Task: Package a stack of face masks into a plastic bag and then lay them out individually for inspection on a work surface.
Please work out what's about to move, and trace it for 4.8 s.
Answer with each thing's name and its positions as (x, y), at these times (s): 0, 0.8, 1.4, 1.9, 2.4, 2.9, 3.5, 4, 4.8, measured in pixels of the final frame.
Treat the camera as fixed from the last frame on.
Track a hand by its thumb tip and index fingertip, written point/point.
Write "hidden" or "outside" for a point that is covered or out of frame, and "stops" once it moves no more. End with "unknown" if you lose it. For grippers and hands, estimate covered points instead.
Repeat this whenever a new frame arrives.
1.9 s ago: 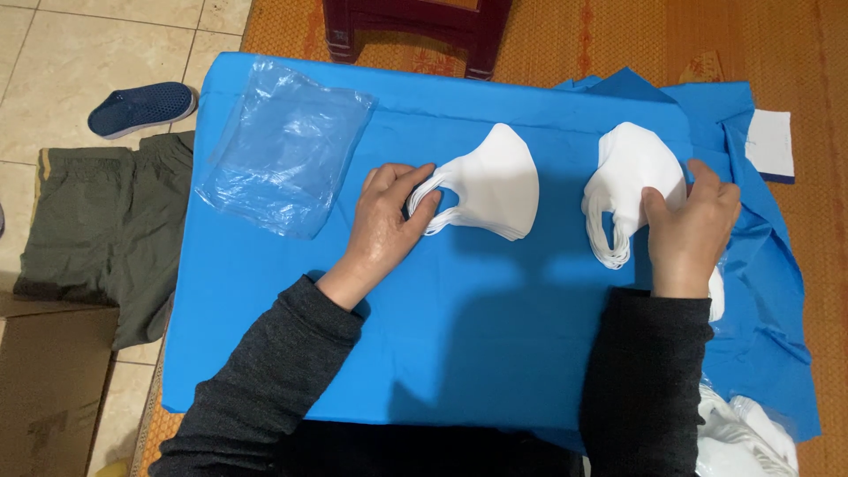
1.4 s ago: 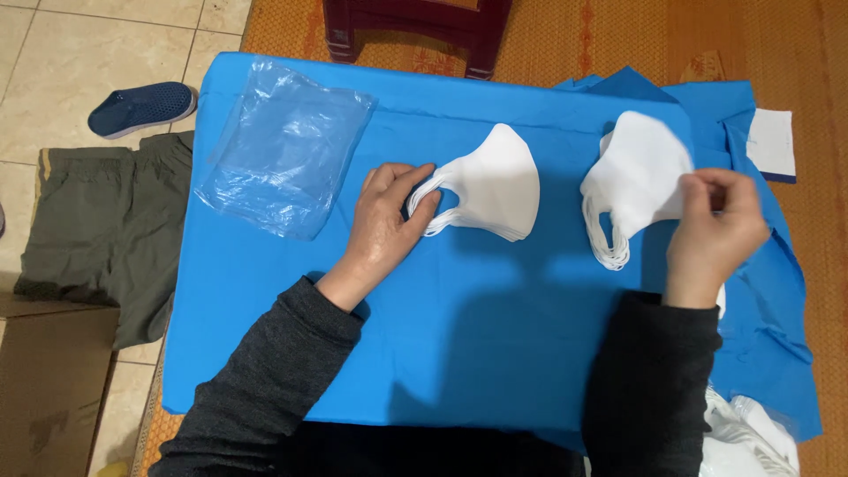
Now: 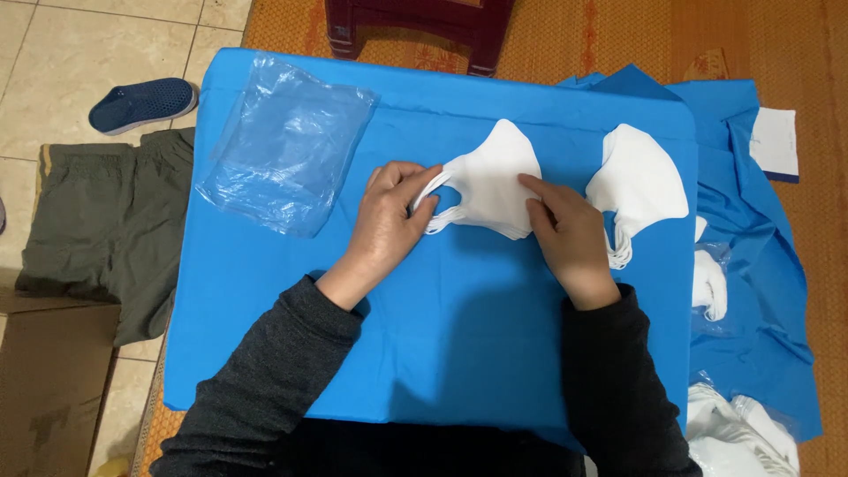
white face mask: (641, 179) (641, 179) (641, 172) (655, 152) (520, 165) (499, 172) stops
left hand: (431, 199)/(440, 171) (439, 191)/(434, 161) (436, 191)/(433, 161) (443, 194)/(424, 137) (434, 189)/(422, 133) (429, 188)/(437, 158) (423, 195)/(439, 168) (433, 191)/(433, 156) (432, 190)/(433, 160)
right hand: (536, 200)/(523, 176) (659, 186)/(681, 151) (660, 195)/(684, 177) (692, 181)/(711, 183) (567, 189)/(585, 147) (545, 192)/(545, 162) (537, 193)/(525, 174) (643, 176)/(658, 145) (656, 191)/(688, 158)

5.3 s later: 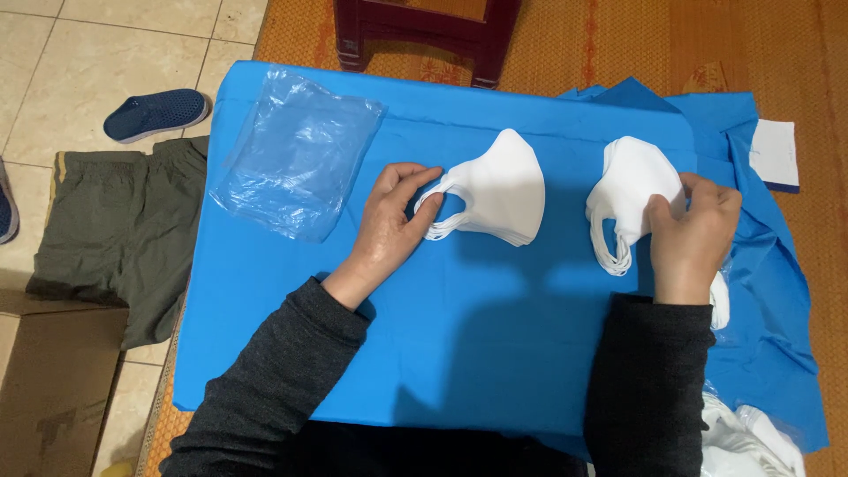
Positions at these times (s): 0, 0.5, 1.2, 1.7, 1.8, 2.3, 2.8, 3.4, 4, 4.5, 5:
white face mask: (639, 182) (637, 171) (518, 177) (505, 183) (504, 183) (505, 184) (510, 178) (510, 178) (510, 178) (510, 178) hidden
white face mask: hidden hidden (641, 187) (641, 187) (641, 187) (641, 187) (641, 187) (641, 187) (639, 185) (571, 204) (518, 173)
left hand: (438, 196)/(439, 168) (444, 200)/(442, 157) (438, 197)/(439, 155) (433, 197)/(443, 171) (435, 202)/(443, 173) (432, 198)/(444, 177) (427, 182)/(435, 164) (423, 180)/(433, 166) (422, 180)/(434, 166) (447, 245)/(458, 160) (437, 190)/(440, 155)
right hand: (660, 203)/(685, 177) (673, 189)/(685, 184) (561, 193)/(572, 160) (543, 194)/(536, 171) (540, 195)/(531, 175) (538, 197)/(527, 180) (650, 193)/(679, 154) (649, 201)/(693, 160) (680, 193)/(684, 187) (627, 206)/(636, 195) (565, 187)/(570, 157)

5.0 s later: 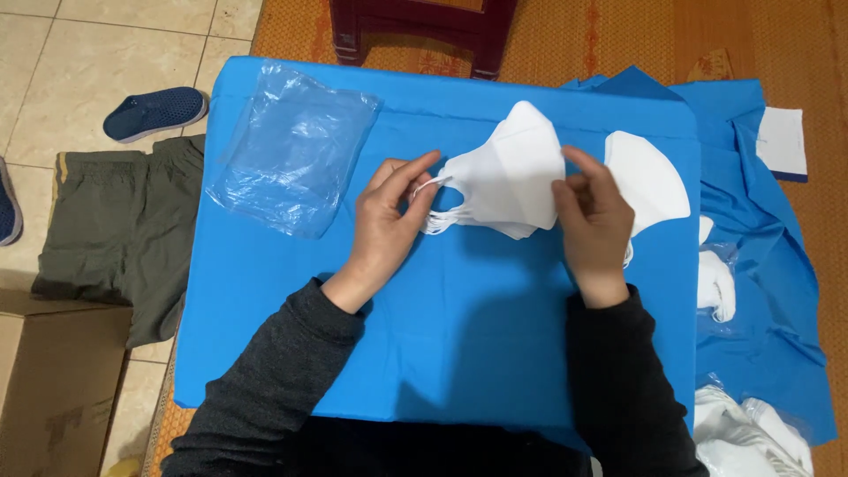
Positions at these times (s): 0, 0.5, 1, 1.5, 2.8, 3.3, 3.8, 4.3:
white face mask: (647, 182) (647, 182) (647, 182) (647, 182) (644, 177) (504, 206) (506, 169) (497, 175)
left hand: (433, 187)/(436, 152) (438, 197)/(441, 166) (430, 196)/(443, 171) (442, 196)/(437, 163) (440, 192)/(436, 157) (474, 236)/(460, 168) (436, 187)/(437, 151) (442, 202)/(443, 163)
right hand: (565, 182)/(569, 151) (540, 192)/(527, 172) (542, 192)/(527, 174) (662, 185)/(685, 146) (690, 187)/(697, 179) (559, 211)/(559, 200) (554, 181)/(561, 149) (537, 189)/(527, 168)

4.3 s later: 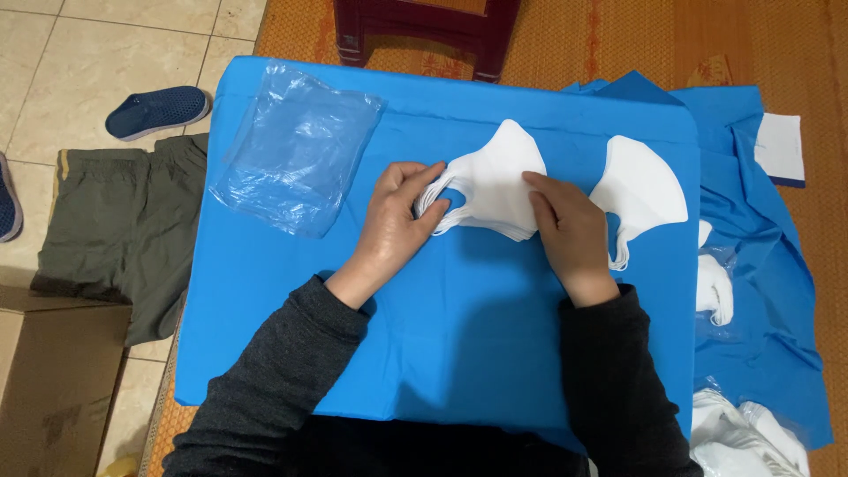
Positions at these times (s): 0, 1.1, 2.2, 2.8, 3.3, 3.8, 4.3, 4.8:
white face mask: (641, 186) (641, 186) (634, 179) (617, 178) (522, 167) (503, 173) stops
left hand: (442, 203)/(444, 164) (443, 194)/(438, 161) (441, 193)/(438, 162) (450, 215)/(444, 149) (442, 195)/(437, 146) (434, 189)/(440, 160) (447, 201)/(441, 162) (431, 198)/(441, 171)
right hand: (537, 191)/(527, 170) (660, 195)/(704, 158) (664, 193)/(675, 184) (664, 193)/(668, 185) (570, 190)/(583, 149) (549, 189)/(546, 162) (541, 191)/(525, 176) (542, 191)/(526, 177)

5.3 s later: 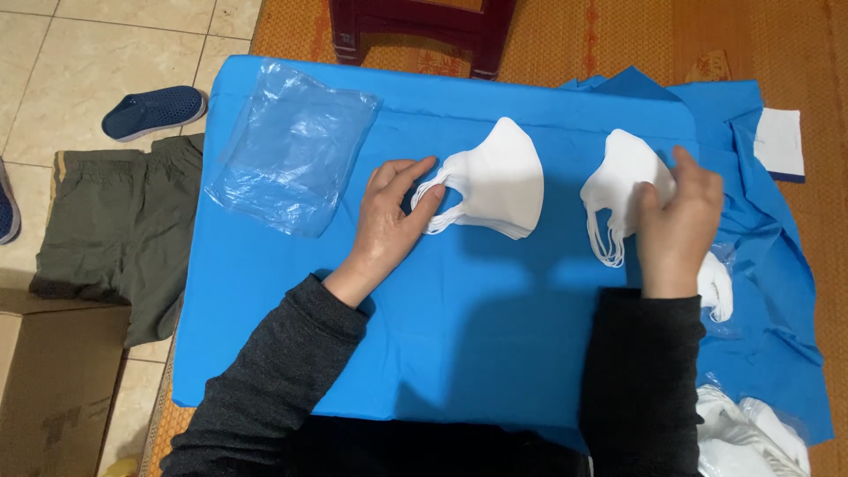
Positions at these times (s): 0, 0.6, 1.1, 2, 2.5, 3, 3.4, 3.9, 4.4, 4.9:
white face mask: (624, 176) (624, 176) (626, 176) (620, 179) (618, 179) (630, 167) (526, 189) (504, 170) (496, 171) (495, 173)
left hand: (439, 190)/(433, 158) (436, 189)/(433, 159) (436, 190)/(433, 159) (436, 188)/(433, 159) (436, 189)/(433, 159) (438, 190)/(434, 155) (475, 267)/(456, 161) (433, 187)/(438, 153) (447, 199)/(441, 162) (431, 194)/(440, 162)
right hand: (647, 187)/(679, 148) (653, 198)/(692, 151) (664, 192)/(678, 166) (655, 196)/(665, 156) (659, 197)/(655, 151) (685, 170)/(691, 174) (587, 192)/(592, 183) (554, 182)/(556, 154) (538, 182)/(528, 167) (534, 188)/(532, 170)

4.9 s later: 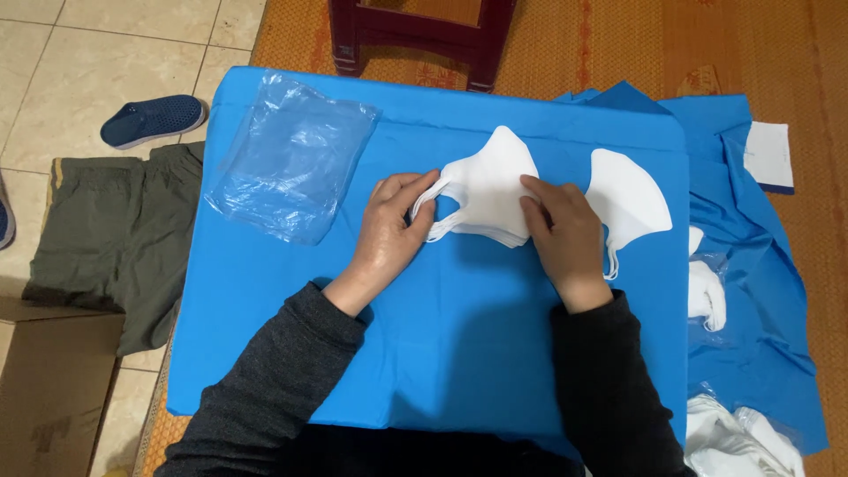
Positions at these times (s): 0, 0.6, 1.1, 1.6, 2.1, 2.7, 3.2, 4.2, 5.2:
white face mask: (628, 197) (628, 197) (628, 197) (619, 190) (618, 185) (523, 176) (496, 177) stops
left hand: (429, 203)/(437, 172) (438, 202)/(434, 168) (439, 202)/(432, 167) (437, 203)/(431, 167) (440, 203)/(430, 163) (445, 211)/(438, 157) (428, 197)/(434, 167) (435, 203)/(435, 167) (436, 198)/(429, 163)
right hand: (530, 198)/(527, 179) (640, 207)/(685, 168) (634, 210)/(677, 169) (635, 210)/(663, 175) (671, 192)/(680, 185) (569, 194)/(581, 162) (543, 193)/(545, 164) (607, 186)/(607, 165) (648, 209)/(660, 184)

